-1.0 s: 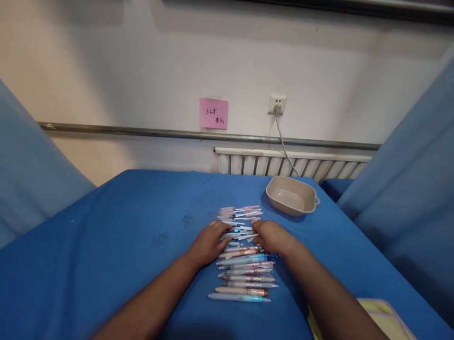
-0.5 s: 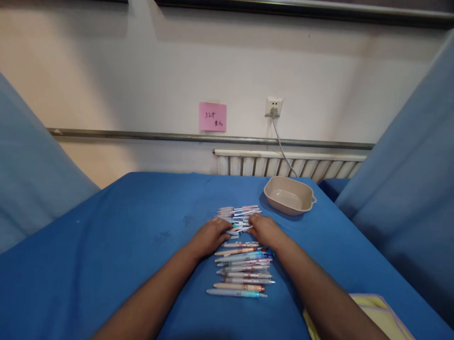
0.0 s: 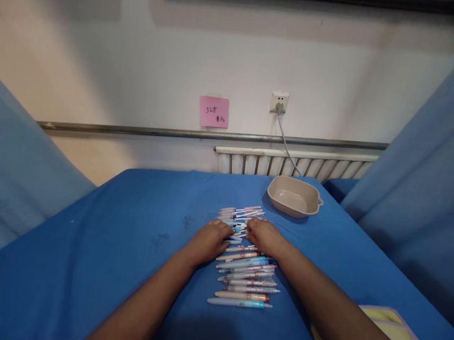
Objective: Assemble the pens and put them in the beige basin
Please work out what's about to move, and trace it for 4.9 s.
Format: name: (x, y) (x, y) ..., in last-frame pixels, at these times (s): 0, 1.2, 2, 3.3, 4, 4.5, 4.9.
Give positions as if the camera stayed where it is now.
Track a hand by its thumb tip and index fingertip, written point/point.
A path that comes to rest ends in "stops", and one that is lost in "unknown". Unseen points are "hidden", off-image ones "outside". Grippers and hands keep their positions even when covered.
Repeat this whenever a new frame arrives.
left hand: (230, 243)/(235, 239) (238, 248)/(239, 247) (234, 244)/(238, 230) (226, 234)/(230, 227) (227, 240)/(232, 232) (234, 249)/(236, 248) (237, 243)/(238, 242)
right hand: (247, 236)/(248, 232) (250, 247)/(248, 248) (249, 242)/(248, 242) (254, 240)/(251, 232) (250, 247)/(247, 243) (249, 249)/(246, 246) (245, 246)/(246, 249)

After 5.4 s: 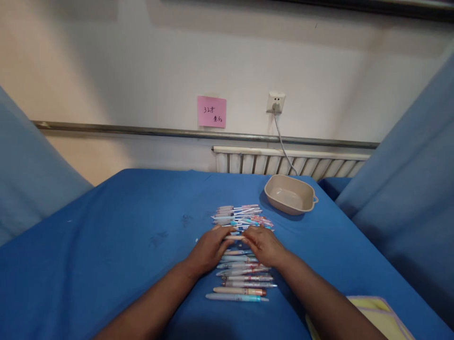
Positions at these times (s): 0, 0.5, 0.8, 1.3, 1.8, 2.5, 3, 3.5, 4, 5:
peach pen with orange trim: (237, 252) (237, 252) (237, 252) (237, 252) (237, 252) (239, 248) (238, 242) (234, 240) (227, 243) (227, 243)
left hand: (234, 241)/(237, 232) (229, 233)/(233, 230) (225, 229)/(228, 225) (229, 234)/(232, 228) (224, 228)/(225, 223) (231, 243)/(235, 238) (233, 240)/(233, 245) (233, 241)/(235, 226) (222, 231)/(227, 228) (219, 228)/(221, 223)
right hand: (243, 241)/(244, 244) (244, 241)/(243, 242) (251, 236)/(250, 237) (248, 239)/(248, 235) (255, 239)/(256, 238) (250, 250)/(245, 246) (245, 243)/(241, 243) (246, 243)/(242, 241) (255, 239)/(251, 234) (255, 246)/(253, 241)

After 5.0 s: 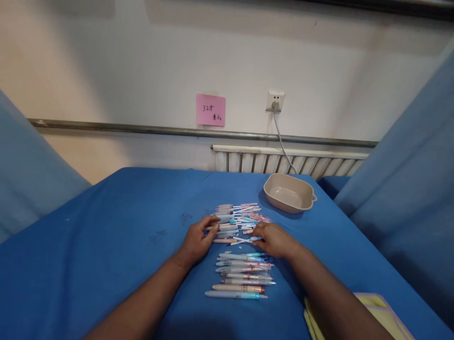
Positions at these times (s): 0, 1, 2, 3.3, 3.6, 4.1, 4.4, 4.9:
light blue pen with dark blue end: (241, 255) (241, 255) (241, 255) (241, 255) (241, 255) (237, 253) (239, 244) (238, 242)
left hand: (218, 227)/(220, 222) (230, 243)/(232, 238) (232, 241)/(233, 247) (224, 232)/(228, 225) (218, 227)/(221, 221) (228, 242)/(234, 235) (234, 248)/(237, 242) (234, 242)/(230, 246)
right hand: (254, 244)/(252, 240) (252, 248)/(249, 246) (245, 244)/(244, 246) (246, 241)/(243, 234) (256, 236)/(254, 238) (251, 256)/(248, 252) (251, 248)/(247, 245) (244, 244)/(243, 246)

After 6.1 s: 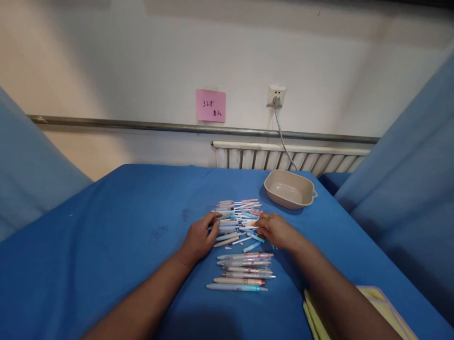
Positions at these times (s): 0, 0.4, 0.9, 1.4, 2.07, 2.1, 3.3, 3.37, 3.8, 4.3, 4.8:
light blue pen with turquoise band: (243, 256) (237, 256) (239, 252) (238, 237) (238, 234) (238, 234) (231, 235) (231, 235) hidden hidden hidden
left hand: (221, 224)/(223, 218) (226, 233)/(231, 229) (229, 245)/(233, 236) (236, 242)/(238, 232) (232, 234)/(237, 230) (233, 235)/(237, 228) (228, 237)/(229, 235) (227, 236)/(229, 234) (226, 245)/(234, 237) (232, 258)/(235, 253) (230, 251)/(236, 243)
right hand: (258, 231)/(255, 232) (255, 256)/(251, 249) (256, 252)/(251, 251) (250, 242)/(249, 244) (246, 239)/(243, 239) (247, 239)/(243, 239) (255, 233)/(254, 234) (258, 232)/(257, 231) (249, 256)/(246, 255) (251, 254)/(247, 249) (248, 250)/(243, 249)

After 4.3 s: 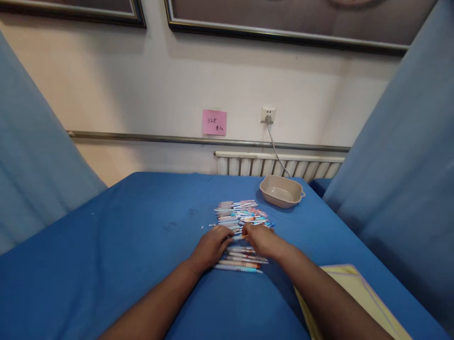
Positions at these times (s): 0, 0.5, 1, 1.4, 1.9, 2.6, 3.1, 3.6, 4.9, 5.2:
pale blue pen with orange band: (239, 237) (237, 235) (234, 229) (234, 231) (236, 234) (234, 241) hidden hidden hidden hidden
white pen with pink print: (242, 249) (242, 249) (242, 249) (242, 249) (242, 249) (242, 249) (240, 242) (237, 238) (230, 234) hidden
left hand: (233, 240)/(235, 237) (231, 235)/(236, 231) (231, 235)/(234, 222) (225, 228)/(227, 222) (227, 231)/(229, 226) (229, 238)/(233, 231) (234, 246)/(237, 239) (234, 239)/(237, 231) (222, 227)/(224, 224) (229, 233)/(231, 228)
right hand: (248, 239)/(245, 236) (246, 237)/(241, 237) (246, 234)/(240, 235) (249, 233)/(244, 234) (249, 236)/(243, 236) (251, 248)/(247, 247) (252, 243)/(246, 242) (247, 241)/(242, 240) (255, 236)/(251, 236) (252, 239)/(248, 231)

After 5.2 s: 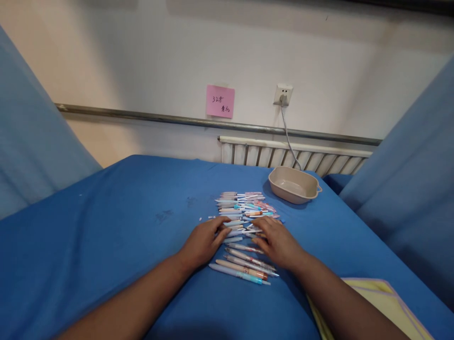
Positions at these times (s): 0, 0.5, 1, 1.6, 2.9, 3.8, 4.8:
white pen with red pattern: (245, 248) (245, 248) (243, 241) (244, 227) hidden hidden hidden
left hand: (229, 229)/(232, 222) (227, 229)/(229, 218) (237, 246)/(240, 239) (230, 231)/(239, 220) (235, 236)/(240, 222) (221, 220)/(225, 215) (238, 238)/(238, 238)
right hand: (256, 237)/(252, 228) (260, 240)/(257, 234) (253, 244)/(247, 245) (258, 233)/(257, 237) (249, 243)/(248, 244) (257, 235)/(256, 237) (252, 241)/(248, 239)

